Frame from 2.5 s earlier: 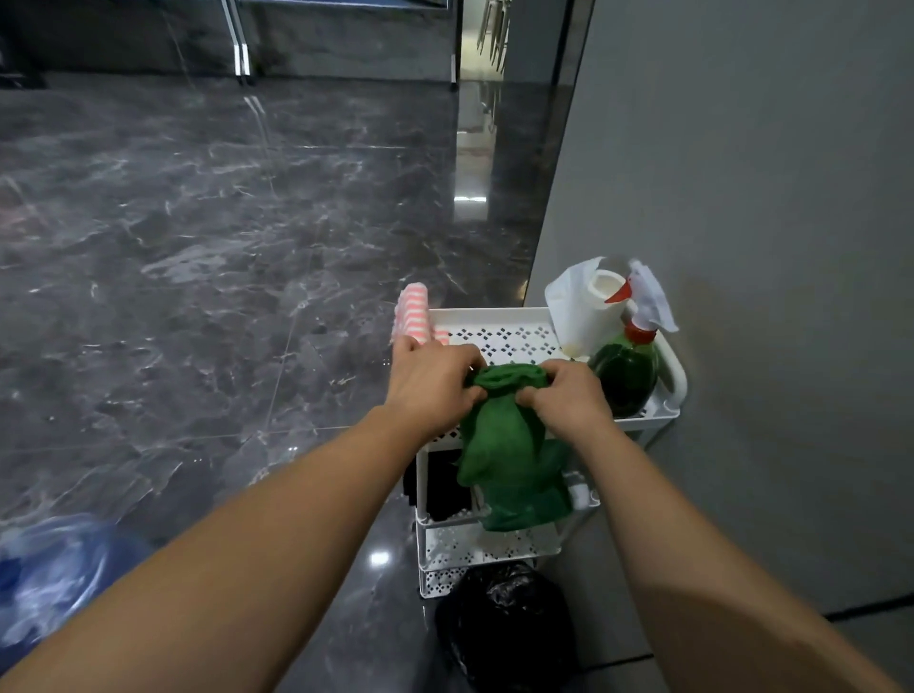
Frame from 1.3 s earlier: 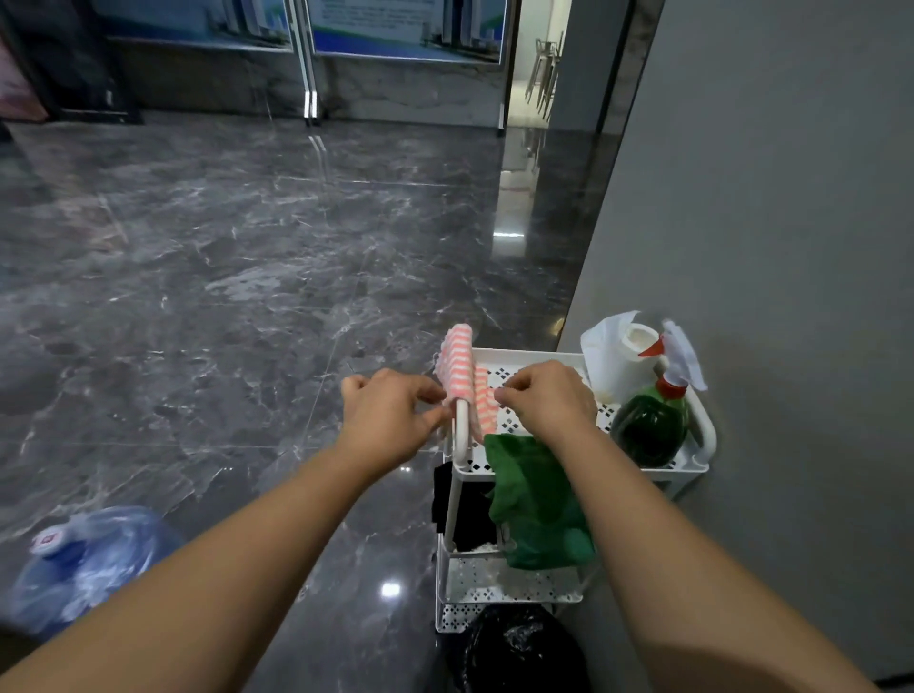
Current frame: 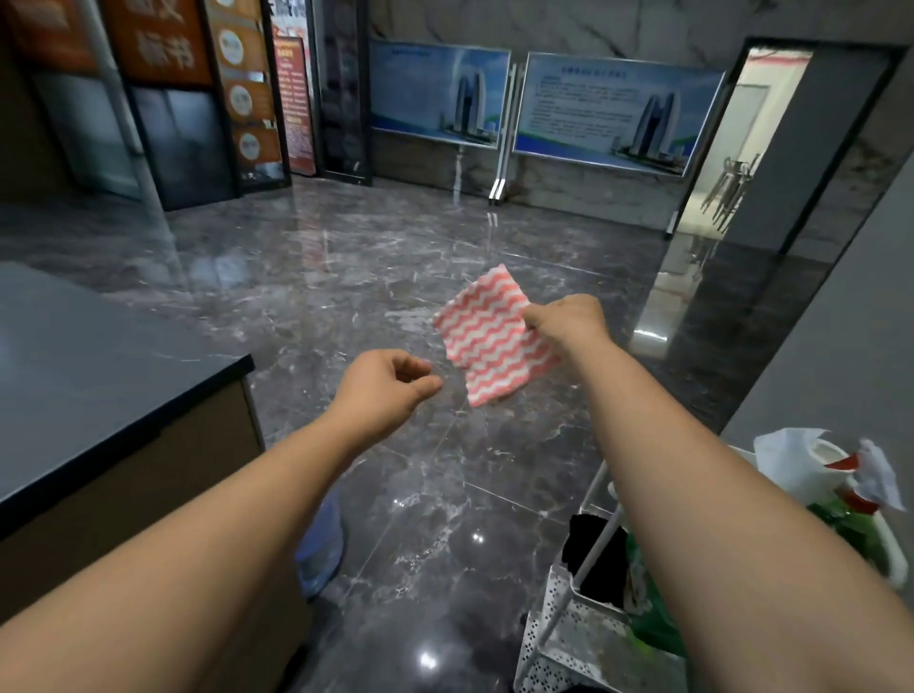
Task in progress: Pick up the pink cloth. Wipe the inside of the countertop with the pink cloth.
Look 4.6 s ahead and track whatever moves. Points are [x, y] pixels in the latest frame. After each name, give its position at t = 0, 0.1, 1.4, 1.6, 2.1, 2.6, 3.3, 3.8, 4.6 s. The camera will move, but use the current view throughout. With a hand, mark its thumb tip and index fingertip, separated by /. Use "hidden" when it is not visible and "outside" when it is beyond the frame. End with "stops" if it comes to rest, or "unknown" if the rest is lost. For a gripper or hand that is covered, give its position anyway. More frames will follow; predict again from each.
pink and white striped cloth: [494, 336] [433, 324] outside outside outside outside outside outside outside
left hand: [440, 381]/[432, 374] [381, 353]/[369, 359] outside unknown
right hand: [516, 315]/[526, 326] [454, 304]/[460, 315] outside outside outside outside outside outside outside

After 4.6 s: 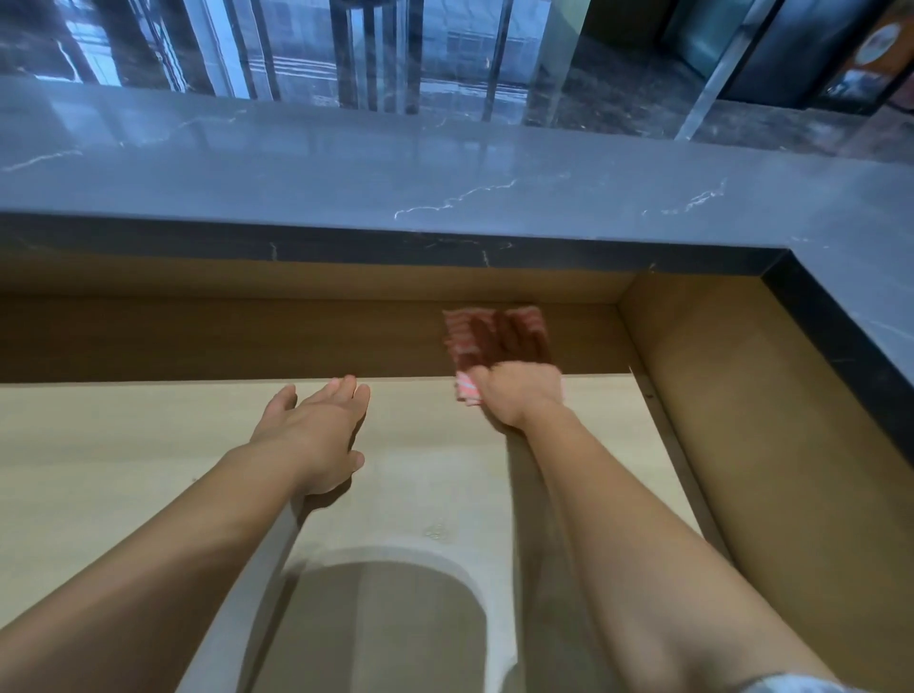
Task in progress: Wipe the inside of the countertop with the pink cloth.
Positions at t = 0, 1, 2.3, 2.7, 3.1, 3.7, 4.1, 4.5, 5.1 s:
pink and white striped cloth: [501, 353] [539, 408] [619, 459] [412, 508] [573, 478] [491, 517] [491, 550] [660, 588] [432, 675]
left hand: [361, 441]/[364, 373] [358, 442]/[364, 376] [385, 593]/[359, 492] [387, 595]/[367, 489] [381, 596]/[354, 463] [383, 587]/[353, 473] [388, 646]/[358, 518] outside outside
right hand: [471, 356]/[480, 348] [504, 409]/[513, 368] [574, 458]/[595, 415] [363, 521]/[381, 453] [541, 484]/[553, 428] [432, 518]/[457, 452] [457, 561]/[470, 489] [598, 581]/[627, 523] outside/[409, 594]

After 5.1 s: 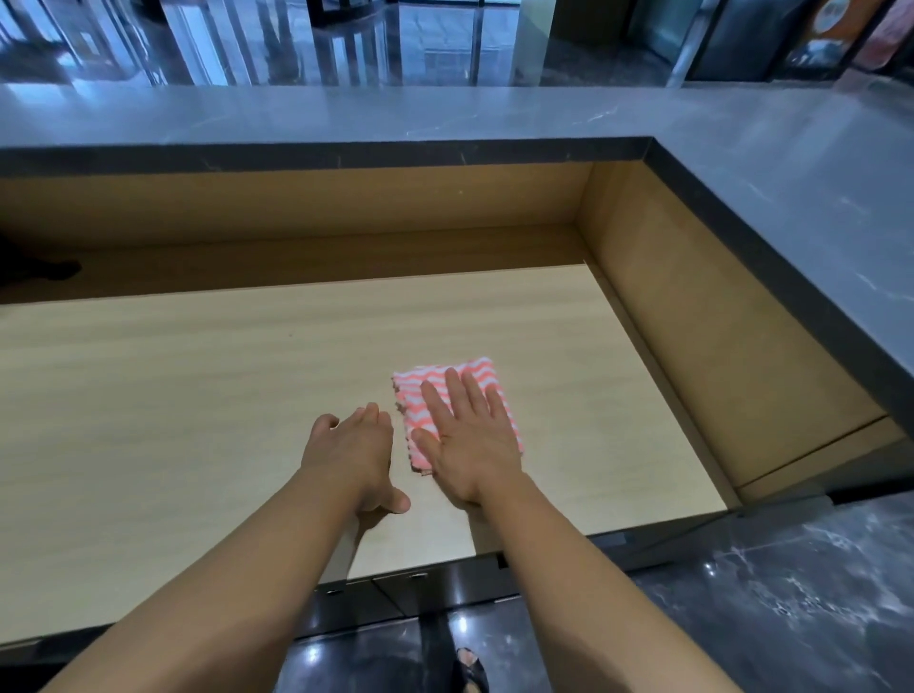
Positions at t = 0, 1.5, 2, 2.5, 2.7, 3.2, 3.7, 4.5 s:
pink and white striped cloth: [456, 414] [631, 438] [509, 468] [602, 446] [624, 438] [424, 464] [255, 497] [236, 418]
left hand: [415, 493]/[390, 436] [413, 496]/[387, 427] [414, 494]/[389, 428] [412, 496]/[386, 425] [416, 493]/[386, 428] [228, 475]/[219, 410] [168, 458]/[177, 431] [186, 451]/[199, 425]
right hand: [428, 423]/[437, 374] [592, 439]/[609, 397] [459, 469]/[481, 417] [567, 460]/[575, 401] [580, 436]/[599, 396] [367, 458]/[405, 410] [193, 526]/[233, 452] [188, 427]/[209, 380]

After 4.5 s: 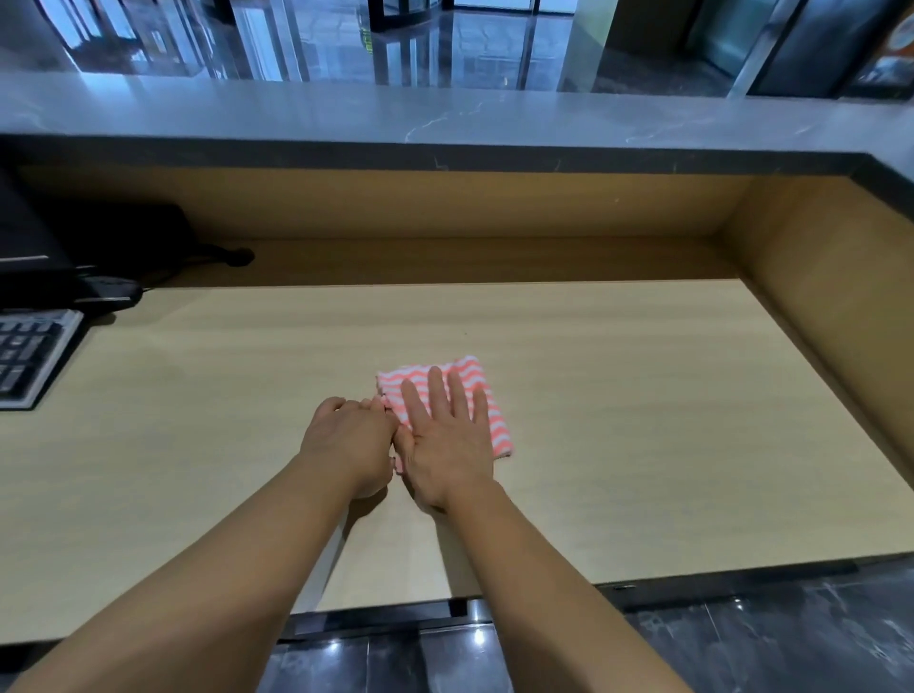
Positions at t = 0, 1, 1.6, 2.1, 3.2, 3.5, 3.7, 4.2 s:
pink and white striped cloth: [441, 413] [473, 372] [606, 329] [411, 318] [389, 277] [494, 262] [532, 262] [360, 266]
left hand: [398, 442]/[400, 417] [384, 435]/[393, 405] [395, 380]/[381, 328] [381, 362]/[350, 298] [381, 360]/[357, 296] [383, 357]/[356, 290] [383, 355]/[355, 286] [318, 350]/[302, 297]
right hand: [402, 419]/[411, 373] [431, 366]/[448, 329] [571, 325]/[583, 299] [379, 323]/[388, 288] [359, 279]/[364, 288] [471, 271]/[472, 240] [500, 261]/[512, 242] [330, 272]/[339, 291]

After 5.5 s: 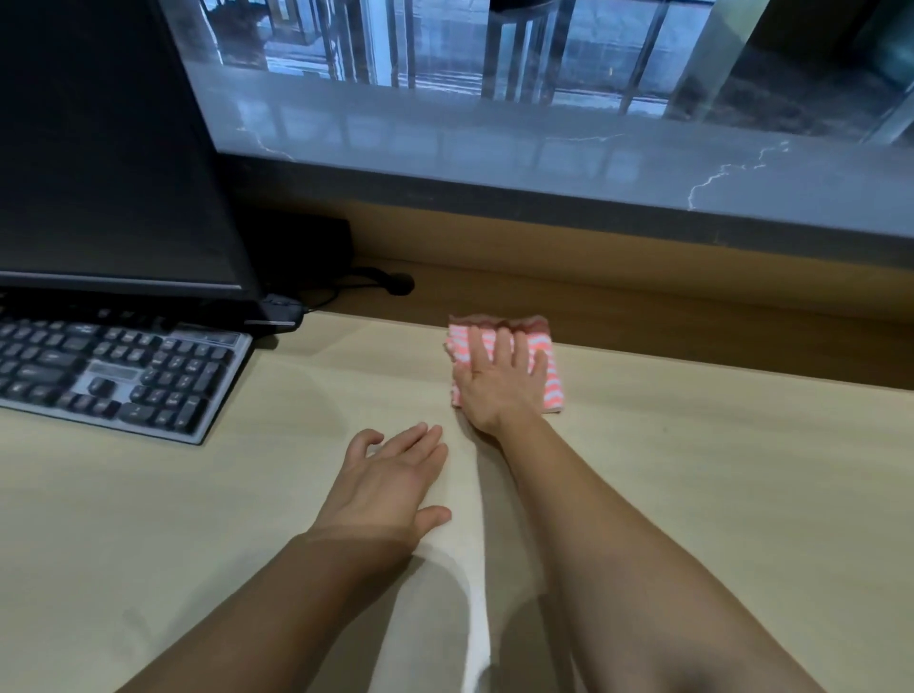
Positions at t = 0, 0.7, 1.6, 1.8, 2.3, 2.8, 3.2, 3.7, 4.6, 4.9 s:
pink and white striped cloth: [503, 364] [601, 406] [382, 471] [516, 465] [659, 476] [387, 555] [473, 602] [574, 645] outside outside
left hand: [456, 490]/[458, 422] [423, 512]/[432, 447] [398, 673]/[379, 625] [400, 669]/[390, 593] [398, 668]/[395, 568] outside/[303, 662] outside/[345, 674] outside/[338, 628] outside/[530, 650] outside/[527, 631]
right hand: [453, 359]/[466, 323] [562, 403]/[571, 364] [348, 495]/[346, 438] [484, 477]/[485, 424] [613, 471]/[621, 423] [328, 585]/[336, 512] [432, 623]/[438, 545] [516, 635]/[547, 564] outside/[722, 651] outside/[749, 627]

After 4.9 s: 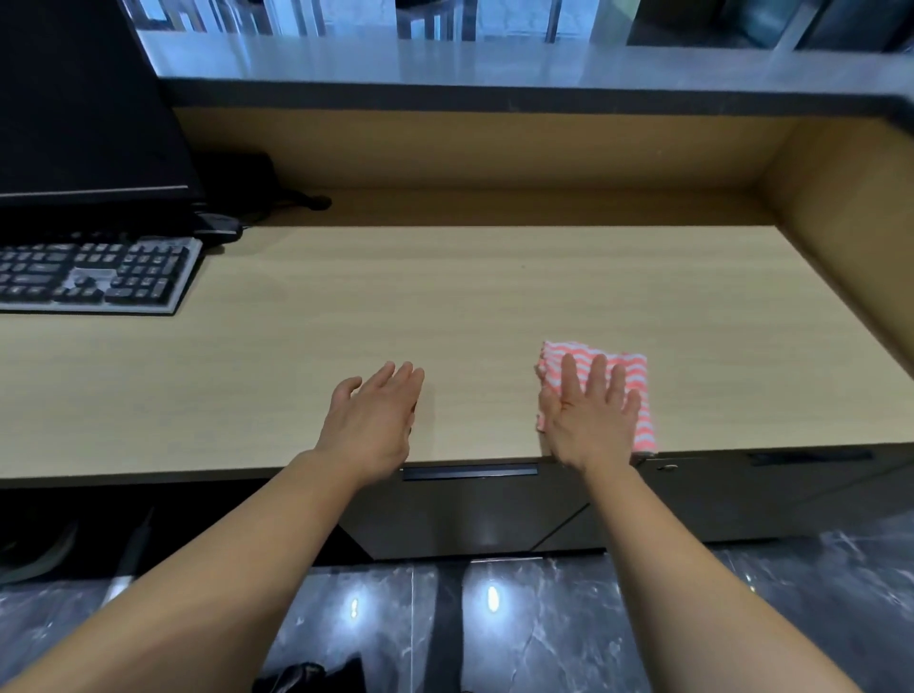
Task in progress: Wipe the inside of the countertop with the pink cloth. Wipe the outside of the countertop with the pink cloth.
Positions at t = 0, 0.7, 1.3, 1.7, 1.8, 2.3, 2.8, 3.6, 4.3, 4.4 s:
pink and white striped cloth: [594, 396] [447, 329] [482, 334] [473, 371] [529, 368] [600, 371] [442, 366] [471, 87] [467, 10] [476, 56]
left hand: [404, 399]/[418, 355] [346, 374]/[363, 322] [359, 373]/[375, 321] [402, 373]/[410, 326] [428, 364]/[429, 321] [436, 370]/[429, 326] [392, 316]/[384, 265] [378, 95]/[365, 44] [324, 47]/outside [314, 51]/[304, 5]
right hand: [551, 387]/[572, 352] [429, 336]/[424, 303] [450, 343]/[455, 302] [454, 380]/[447, 343] [505, 375]/[498, 339] [562, 384]/[568, 347] [430, 377]/[435, 362] [493, 122]/[481, 96] [459, 49]/[450, 15] [440, 80]/[438, 51]

